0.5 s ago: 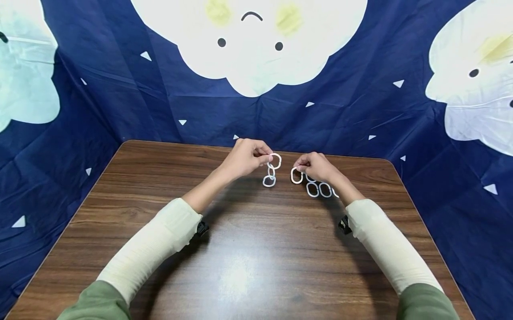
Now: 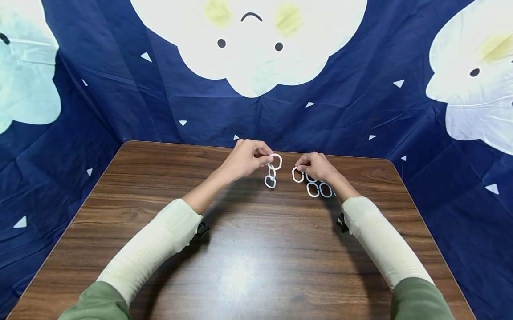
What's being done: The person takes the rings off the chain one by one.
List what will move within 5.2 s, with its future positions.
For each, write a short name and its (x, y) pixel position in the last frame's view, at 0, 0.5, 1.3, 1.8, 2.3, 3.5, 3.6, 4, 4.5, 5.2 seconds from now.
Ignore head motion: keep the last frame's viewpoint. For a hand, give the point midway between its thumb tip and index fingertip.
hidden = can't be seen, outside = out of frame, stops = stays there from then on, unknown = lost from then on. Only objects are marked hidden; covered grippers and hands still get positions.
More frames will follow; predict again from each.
right hand: (291, 168) (291, 168) (294, 169) (294, 167) (294, 168) (283, 161) (281, 160) (275, 154) (271, 156) (269, 157)

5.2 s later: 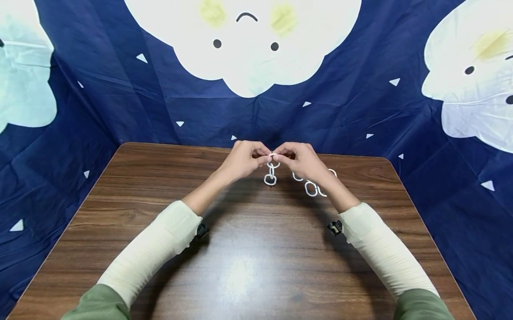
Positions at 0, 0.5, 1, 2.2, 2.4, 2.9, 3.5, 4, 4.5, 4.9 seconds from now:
white plastic ring: (272, 172) (272, 171) (273, 169) (272, 165) (271, 166) (273, 165) (272, 163) stops
white plastic ring: (270, 180) (271, 179) (272, 178) (270, 174) (270, 175) (272, 175) (267, 170) (269, 173) stops
left hand: (265, 158) (264, 158) (262, 162) (268, 168) (266, 168) (264, 164) (262, 161) (260, 158) stops

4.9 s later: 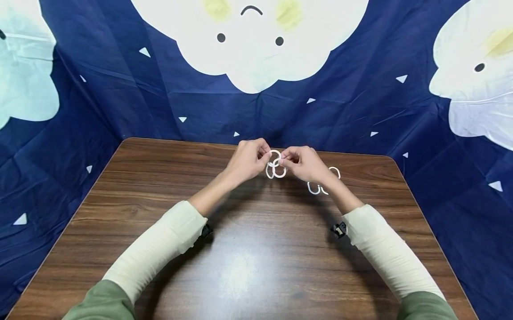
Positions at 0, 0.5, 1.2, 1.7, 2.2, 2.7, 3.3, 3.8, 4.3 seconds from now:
white plastic ring: (280, 168) (277, 168) (279, 169) (288, 172) (294, 178) (296, 184) (300, 184) stops
right hand: (273, 161) (273, 160) (274, 162) (283, 165) (288, 172) (291, 178) (293, 178) stops

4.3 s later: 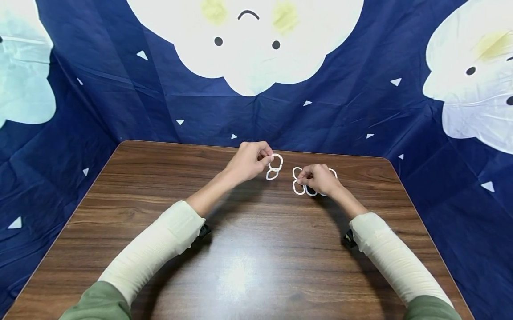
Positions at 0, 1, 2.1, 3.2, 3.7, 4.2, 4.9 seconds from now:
left hand: (265, 157) (267, 158) (268, 156) (266, 156) (265, 157) (263, 161) (266, 169)
right hand: (293, 182) (290, 166) (275, 154) (269, 156) stops

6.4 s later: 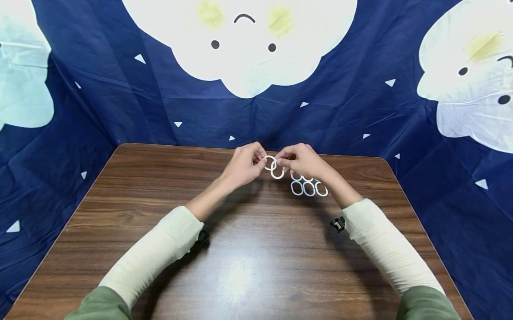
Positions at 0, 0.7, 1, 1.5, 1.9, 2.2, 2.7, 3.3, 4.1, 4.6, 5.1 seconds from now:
white plastic ring: (277, 170) (276, 170) (277, 168) (274, 166) (278, 167) (286, 157) (291, 159) (285, 169) (284, 172) stops
right hand: (270, 162) (269, 163) (270, 160) (268, 160) (271, 159) (279, 150) (285, 151) (279, 162) stops

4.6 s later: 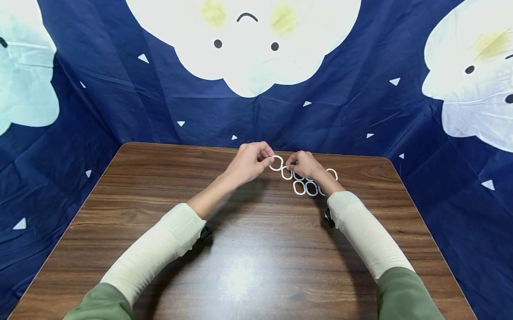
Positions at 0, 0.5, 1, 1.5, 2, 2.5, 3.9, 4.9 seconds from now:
white plastic ring: (276, 163) (276, 163) (274, 165) (275, 166) (275, 173) (279, 184) (286, 187) (286, 187)
left hand: (267, 158) (267, 159) (264, 159) (265, 161) (266, 169) (269, 180) (276, 184) (276, 184)
right hand: (280, 167) (281, 164) (280, 160) (276, 166) (277, 175) (280, 183) (285, 177) (288, 176)

